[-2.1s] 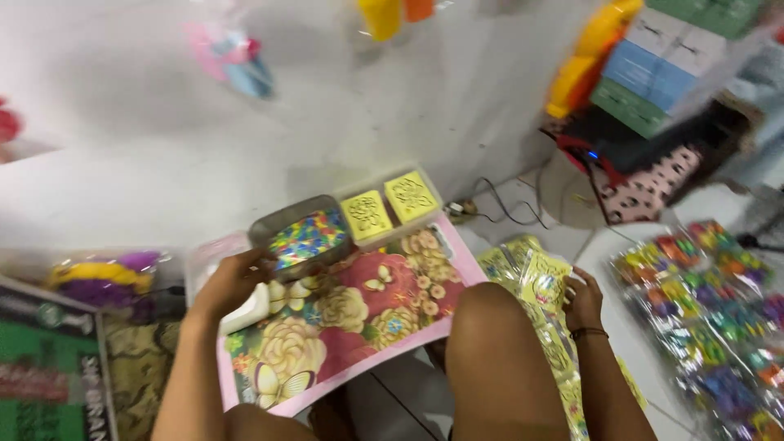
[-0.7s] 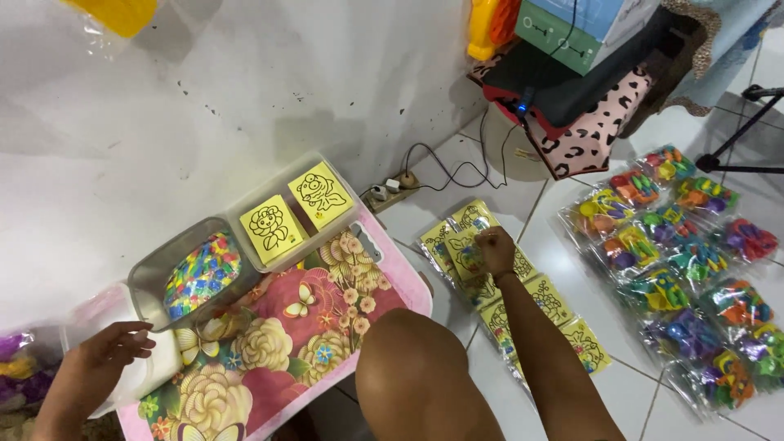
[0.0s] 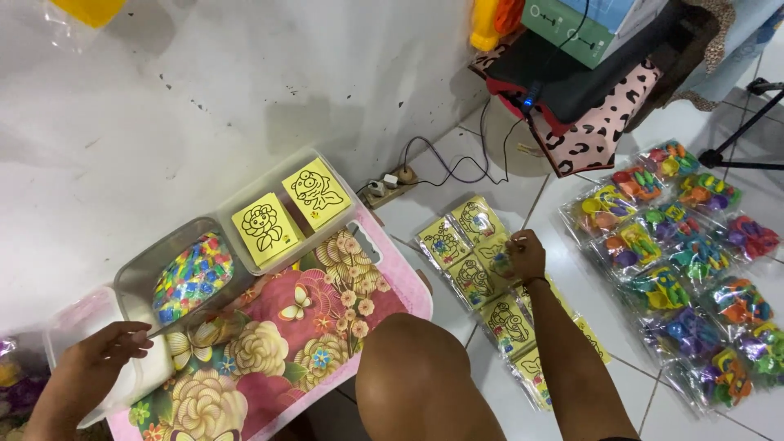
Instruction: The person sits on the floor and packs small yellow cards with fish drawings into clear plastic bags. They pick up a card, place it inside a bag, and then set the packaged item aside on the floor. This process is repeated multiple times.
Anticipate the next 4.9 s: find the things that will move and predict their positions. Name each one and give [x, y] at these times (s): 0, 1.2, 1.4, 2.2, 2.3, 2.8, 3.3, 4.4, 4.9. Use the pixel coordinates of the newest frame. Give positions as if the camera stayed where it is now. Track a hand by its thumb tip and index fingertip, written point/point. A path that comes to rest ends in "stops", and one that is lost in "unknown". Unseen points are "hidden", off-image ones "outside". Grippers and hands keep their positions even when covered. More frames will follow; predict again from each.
left hand: [125, 347]/[142, 334] [122, 346]/[139, 331] [126, 343]/[141, 331] [125, 348]/[146, 327] [128, 343]/[148, 325] [127, 331]/[135, 315] [160, 289]/[170, 284] [171, 298]/[171, 299] [23, 334]/[63, 342]
right hand: [509, 245]/[513, 240] [498, 268]/[503, 244] [494, 268]/[495, 253] [509, 263]/[500, 249] [503, 256]/[504, 241] [346, 232]/[347, 212] [277, 293]/[284, 289] [277, 328]/[283, 308] [137, 320]/[122, 299]

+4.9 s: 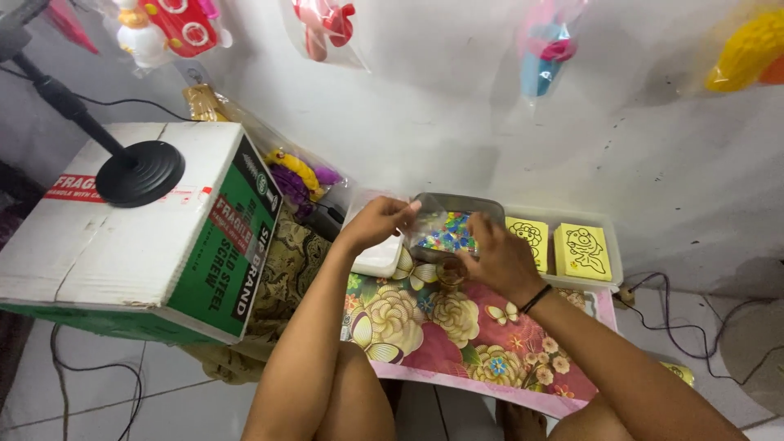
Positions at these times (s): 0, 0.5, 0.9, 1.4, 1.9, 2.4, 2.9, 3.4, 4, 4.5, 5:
small clear plastic bag: [429, 230] [459, 233] [463, 234] [474, 245] [472, 236] [469, 239] [477, 263] [462, 258] [456, 264] [467, 258] [464, 250]
left hand: [414, 207]/[414, 226] [430, 204]/[430, 234] [442, 223]/[441, 212] [462, 257]/[465, 254] [450, 241]/[451, 242] [449, 242]/[442, 243] [467, 264]/[458, 261] [444, 250]/[439, 253] [446, 266]/[444, 248] [444, 264]/[445, 254] [433, 258]/[435, 247]
right hand: [461, 249]/[474, 231] [501, 242]/[498, 237] [504, 248]/[497, 244] [494, 235]/[491, 221] [500, 227]/[499, 208] [506, 227]/[495, 220] [485, 268]/[475, 263] [488, 266]/[480, 245] [476, 287]/[493, 259] [500, 235]/[496, 227] [561, 260]/[575, 248]

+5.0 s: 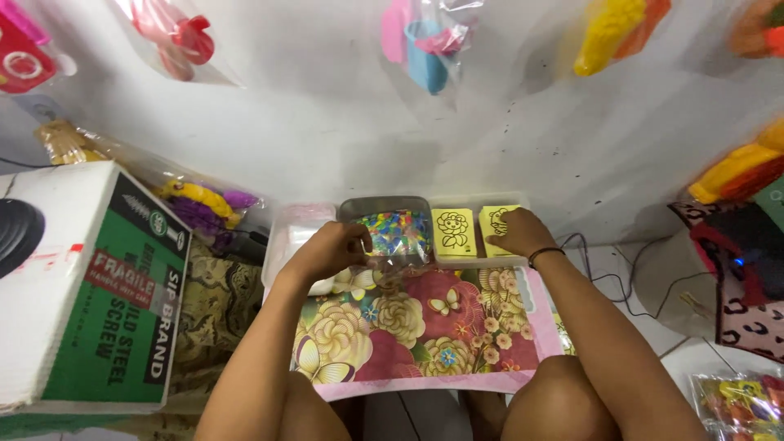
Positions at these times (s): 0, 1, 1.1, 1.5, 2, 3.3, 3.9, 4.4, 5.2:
yellow card with fish drawing: [500, 229] [506, 231] [508, 231] [460, 234] [426, 233] [429, 208] [425, 215] [422, 215] [424, 245]
right hand: [491, 239]/[503, 225] [502, 234]/[497, 224] [503, 228]/[498, 225] [467, 230]/[456, 241] [462, 228]/[443, 216] [459, 199]/[452, 179] [459, 211]/[455, 192] [463, 210]/[454, 197] [452, 226]/[452, 227]

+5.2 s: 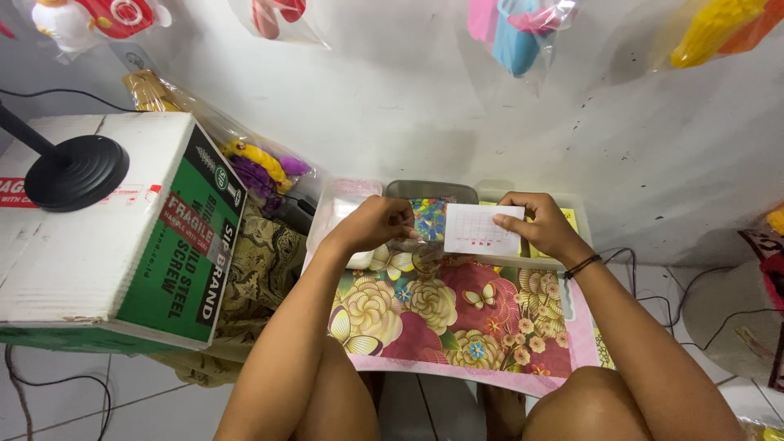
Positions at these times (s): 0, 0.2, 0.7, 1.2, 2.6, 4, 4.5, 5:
yellow card with fish drawing: [483, 229] [480, 232] [476, 235] [480, 231] [460, 220] [430, 247] [424, 250] [416, 257]
left hand: [412, 238]/[406, 229] [413, 237]/[407, 228] [423, 244]/[421, 237] [420, 207]/[413, 247] [421, 229]/[418, 237] [424, 225]/[421, 229] [423, 225]/[420, 228] [429, 225]/[427, 229]
right hand: [501, 218]/[500, 219] [500, 217]/[498, 220] [482, 221]/[484, 223] [489, 215]/[483, 214] [476, 218]/[476, 184] [461, 235]/[455, 213] [460, 243]/[452, 221] [452, 243]/[453, 237]

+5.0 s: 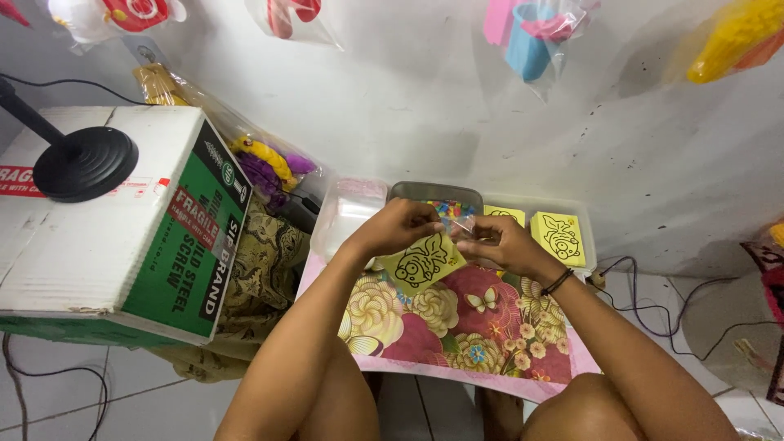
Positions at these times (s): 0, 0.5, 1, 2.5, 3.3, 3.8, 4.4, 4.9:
small clear plastic bag: [430, 254] [435, 244] [400, 233] [422, 249] [437, 255] stops
yellow card with fish drawing: [423, 261] [424, 252] [391, 240] [405, 258] [423, 262] stops
pinch of small colorful plastic pieces: hidden hidden hidden [479, 220] [438, 244] stops
left hand: [437, 229]/[435, 233] [422, 247]/[430, 220] [388, 241]/[392, 214] [403, 256]/[409, 233] [425, 258]/[429, 240] [427, 251]/[430, 237] stops
right hand: [459, 248]/[460, 242] [467, 228]/[466, 229] [468, 242]/[464, 229] [478, 226]/[475, 209] [452, 241]/[456, 215] [452, 238]/[457, 211] [448, 249]/[447, 236] [446, 246]/[452, 238]

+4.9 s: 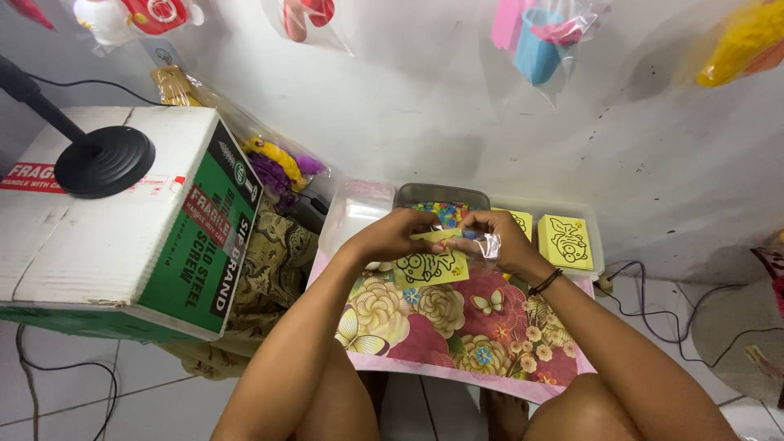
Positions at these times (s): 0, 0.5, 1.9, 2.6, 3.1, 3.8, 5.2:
small clear plastic bag: [443, 256] [446, 256] [428, 220] [432, 224] stops
yellow card with fish drawing: [430, 261] [432, 261] [413, 221] [418, 226] stops
pinch of small colorful plastic pieces: [442, 247] [439, 253] [403, 205] [409, 211] stops
left hand: [438, 252]/[441, 236] [436, 262]/[438, 242] [408, 218]/[408, 202] [407, 224]/[412, 207] [411, 223]/[415, 209] stops
right hand: [452, 245]/[458, 238] [451, 249]/[458, 246] [469, 232]/[468, 250] [451, 283]/[446, 278] [449, 267]/[442, 267] [436, 302]/[435, 303] [449, 296]/[452, 297]

